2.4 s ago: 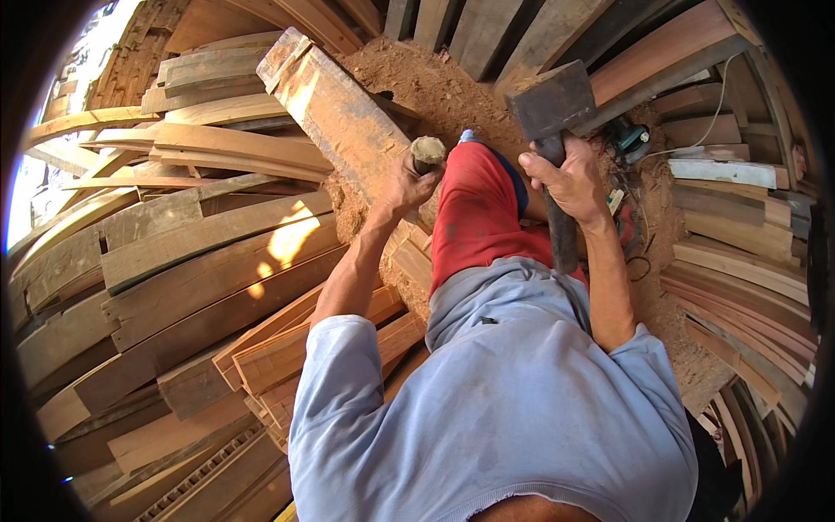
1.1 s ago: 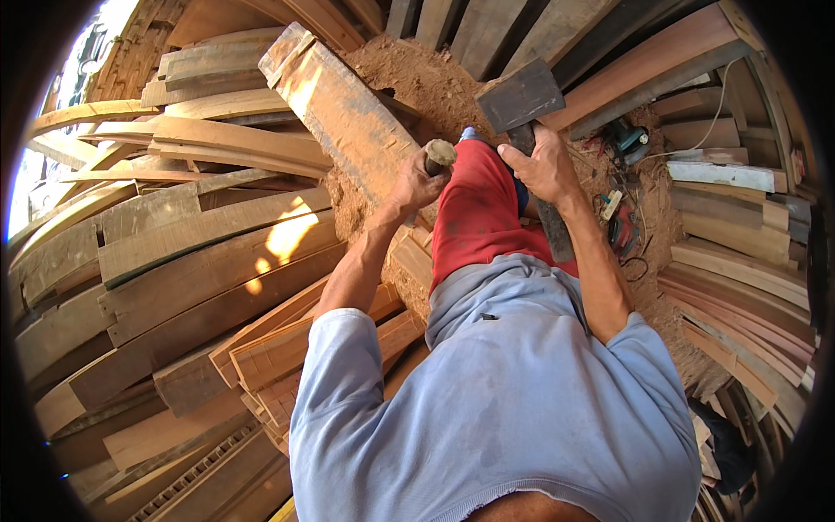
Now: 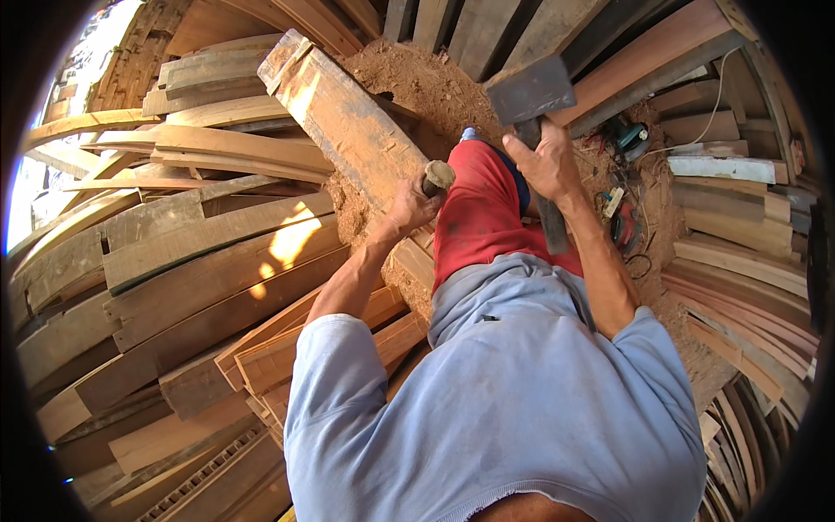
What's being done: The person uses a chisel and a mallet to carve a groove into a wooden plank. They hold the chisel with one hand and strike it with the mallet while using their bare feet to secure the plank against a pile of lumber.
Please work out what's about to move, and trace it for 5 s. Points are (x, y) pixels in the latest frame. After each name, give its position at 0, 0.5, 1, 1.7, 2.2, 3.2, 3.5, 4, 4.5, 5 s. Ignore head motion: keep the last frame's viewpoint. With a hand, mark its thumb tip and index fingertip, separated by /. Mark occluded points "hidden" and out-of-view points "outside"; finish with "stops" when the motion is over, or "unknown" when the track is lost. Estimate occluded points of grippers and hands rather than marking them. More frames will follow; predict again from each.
dark hatchet-shaped mallet: (530, 115) (524, 107) (488, 160) (589, 110) (517, 110) (506, 140) (515, 151) (499, 152) (489, 146) (469, 131)
chisel with worn mushroomed handle: (432, 185) (422, 185) (400, 207) (426, 165) (436, 168) (359, 215) (365, 211) (366, 174) (389, 181) (404, 186)
left hand: (446, 190)/(443, 176) (441, 194)/(440, 178) (419, 207)/(413, 200) (450, 164)/(442, 159) (457, 169)/(453, 161) (401, 210)/(407, 197) (408, 210)/(410, 199) (390, 159)/(381, 160) (414, 171)/(406, 176) (431, 186)/(421, 183)
right hand: (510, 136)/(515, 128) (498, 128)/(503, 126) (482, 192)/(494, 182) (560, 131)/(567, 134) (497, 136)/(506, 126) (501, 170)/(511, 156) (507, 184)/(516, 173) (491, 189)/(499, 175) (472, 189)/(473, 172) (446, 173)/(455, 162)

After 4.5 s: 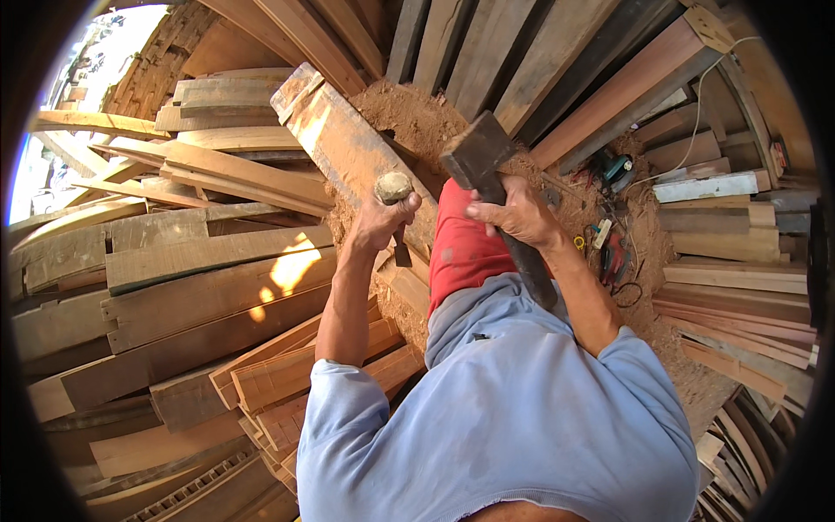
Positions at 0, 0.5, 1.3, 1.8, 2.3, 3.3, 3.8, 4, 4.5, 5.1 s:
dark hatchet-shaped mallet: (485, 172) (469, 158) (522, 141) (480, 166) (476, 174) (491, 129) (495, 111) (450, 187) (476, 142) (448, 175)
chisel with worn mushroomed handle: (395, 205) (409, 210) (414, 197) (431, 197) (432, 211) (419, 204) (415, 202) (412, 223) (409, 210) (402, 218)
left hand: (419, 195)/(410, 202) (434, 208)/(424, 209) (435, 197)/(429, 195) (450, 201)/(449, 197) (460, 208)/(457, 203) (442, 207)/(437, 203) (435, 200)/(432, 195) (432, 212)/(431, 205) (426, 206)/(423, 202) (424, 212)/(420, 210)
right hand: (470, 210)/(471, 197) (448, 194)/(455, 186) (498, 161)/(508, 170) (469, 193)/(482, 181) (476, 195)/(491, 187) (466, 159)/(473, 154) (465, 142)/(477, 147) (456, 198)/(472, 194) (457, 175)/(469, 175) (450, 200)/(462, 187)

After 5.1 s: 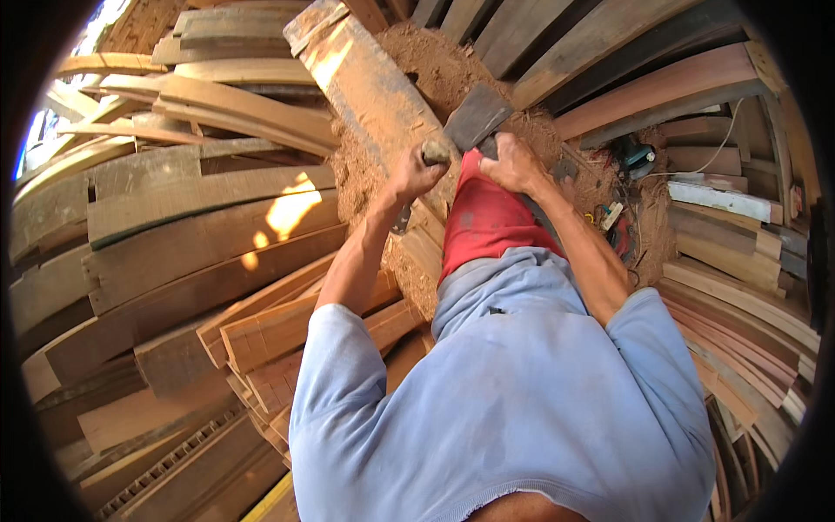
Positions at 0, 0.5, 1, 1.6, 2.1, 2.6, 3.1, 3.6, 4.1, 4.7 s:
dark hatchet-shaped mallet: (484, 132) (502, 123) (544, 164) (601, 181) (626, 182) (642, 168) (602, 140) (599, 150) (602, 151) (608, 161)
chisel with worn mushroomed handle: (425, 170) (373, 232) (438, 169) (563, 222) (597, 220) (637, 210) (618, 183) (610, 191) (607, 193) (610, 206)
grooved light wooden plank: (424, 248) (424, 248) (424, 248) (424, 248) (413, 234) (437, 271) (444, 205) (412, 167) (392, 139) (381, 140)
left hand: (450, 167)/(445, 164) (420, 212)/(410, 208) (455, 175)/(452, 150) (516, 238)/(496, 195) (443, 235)/(401, 245) (436, 247)/(383, 262) (416, 148)/(350, 166) (466, 232)/(410, 207) (430, 186)/(367, 189) (424, 226)/(379, 218)
right hand: (484, 159)/(496, 147) (478, 154)/(486, 148) (519, 193)/(515, 187) (578, 206)/(552, 171) (608, 192)/(584, 180) (630, 182)/(629, 185) (603, 162)/(607, 165) (596, 169)/(602, 179) (595, 166)/(600, 180) (599, 176)/(600, 187)

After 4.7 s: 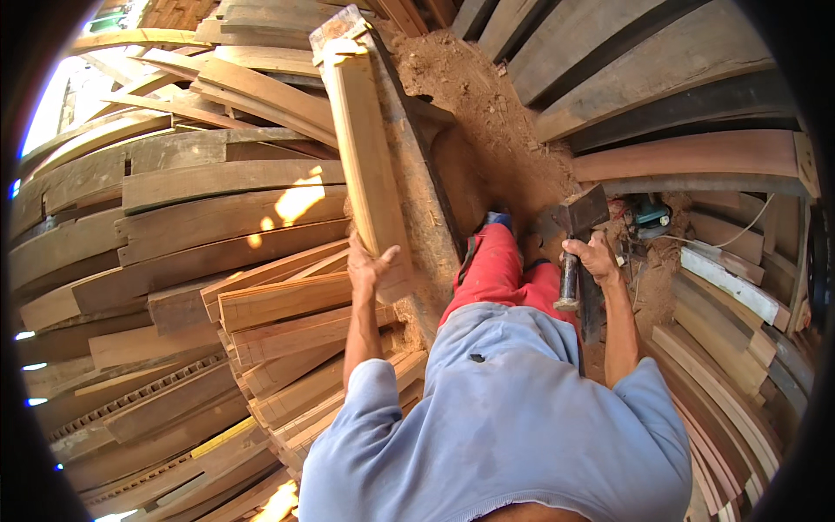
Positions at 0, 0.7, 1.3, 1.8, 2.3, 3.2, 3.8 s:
dark hatchet-shaped mallet: (582, 228) (554, 311) (530, 317) (476, 343) (490, 351) (410, 287) (409, 272)
chisel with worn mushroomed handle: (570, 274) (527, 343) (478, 386) (373, 261) (380, 254) (385, 264) (381, 249)
grooved light wooden plank: (368, 167) (370, 176) (363, 206) stops
left hand: (396, 249)/(360, 233) (406, 215)/(375, 202) (490, 388)/(488, 395) (401, 261)/(383, 250) (410, 252)/(397, 245) (410, 260)/(402, 255) (403, 250)/(402, 242)
right hand: (565, 243)/(567, 252) (530, 321)/(533, 316) (507, 321)/(507, 311) (444, 342)/(452, 333) (456, 346)/(461, 336) (430, 305)/(438, 283) (422, 300)/(423, 278)

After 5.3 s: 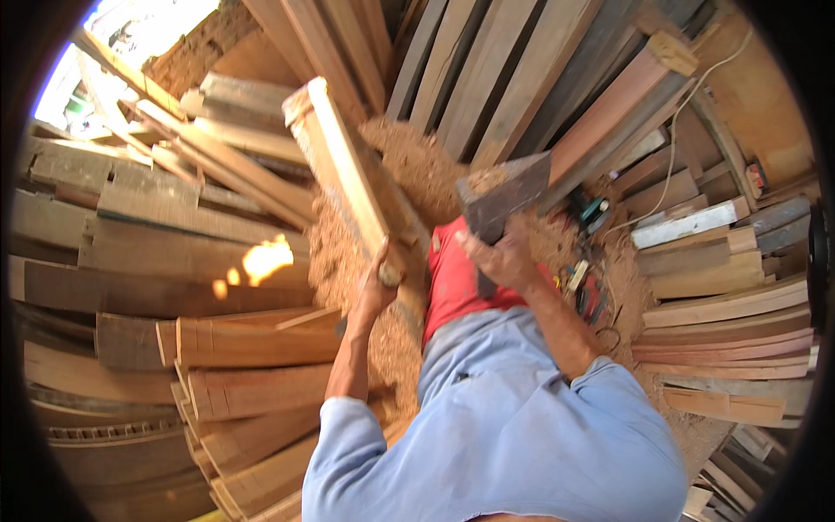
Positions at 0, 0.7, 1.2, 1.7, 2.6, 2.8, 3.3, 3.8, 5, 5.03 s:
dark hatchet-shaped mallet: (496, 211) (493, 249) (513, 246) (555, 191) (434, 188) (465, 138) (560, 128) (419, 189) (420, 172) (446, 162)
chisel with worn mushroomed handle: (374, 290) (349, 207) (388, 184) (401, 194) (401, 228) (388, 199) (387, 182) (396, 216) (377, 229) (371, 222)
left hand: (404, 277)/(386, 239) (386, 188)/(374, 183) (417, 171)/(410, 170) (428, 184)/(423, 180) (426, 215)/(422, 208) (417, 187)/(414, 182) (416, 174)/(410, 172) (420, 200)/(413, 183) (406, 217)/(398, 203) (405, 208)/(395, 194)
right hand: (462, 238)/(466, 229) (462, 279)/(461, 258) (476, 271)/(479, 255) (498, 206)/(501, 216) (465, 217)/(459, 197) (462, 181)/(471, 167) (506, 154)/(518, 154) (443, 208)/(448, 192) (433, 214)/(435, 198) (432, 209)/(438, 195)

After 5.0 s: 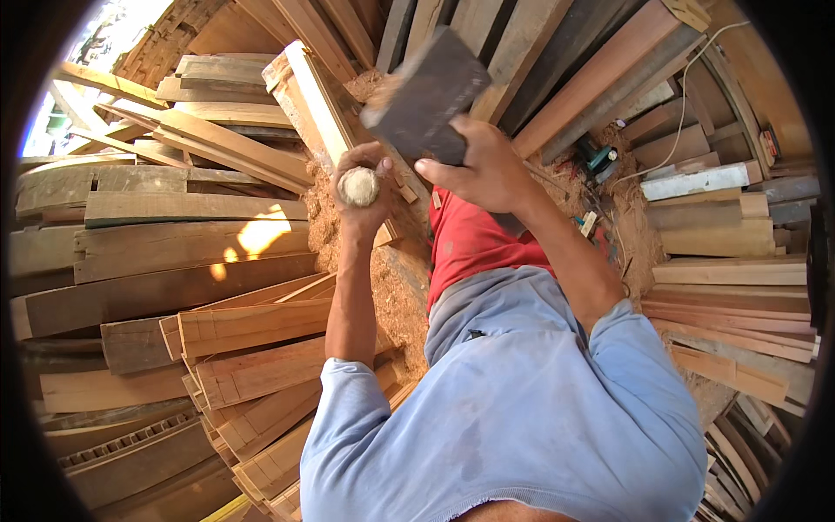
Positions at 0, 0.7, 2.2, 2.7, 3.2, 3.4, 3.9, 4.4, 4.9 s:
dark hatchet-shaped mallet: (436, 117) (516, 158) (573, 162) (644, 189) (629, 160) (597, 157) (552, 164) (567, 139) (632, 118)
chisel with worn mushroomed handle: (360, 187) (509, 224) (550, 221) (612, 230) (594, 205) (567, 207) (529, 209) (466, 140) (462, 156)
grooved light wooden plank: (334, 136) (343, 136) (366, 164) (366, 164) (363, 159) (357, 161) (381, 156) stops
left hand: (396, 169)/(384, 154) (386, 204)/(350, 195) (422, 247)/(406, 231) (479, 343)/(484, 334) (419, 236)/(408, 217) (415, 238)/(407, 221) (501, 229)/(501, 176) (495, 135)/(485, 131) (489, 155)/(480, 150)
right hand: (424, 171)/(429, 154) (505, 187)/(500, 184) (559, 179)/(551, 181) (633, 197)/(612, 202) (613, 170)/(602, 165) (581, 169)/(575, 166) (538, 171)/(531, 176) (551, 163)/(548, 170) (616, 125)/(613, 120)

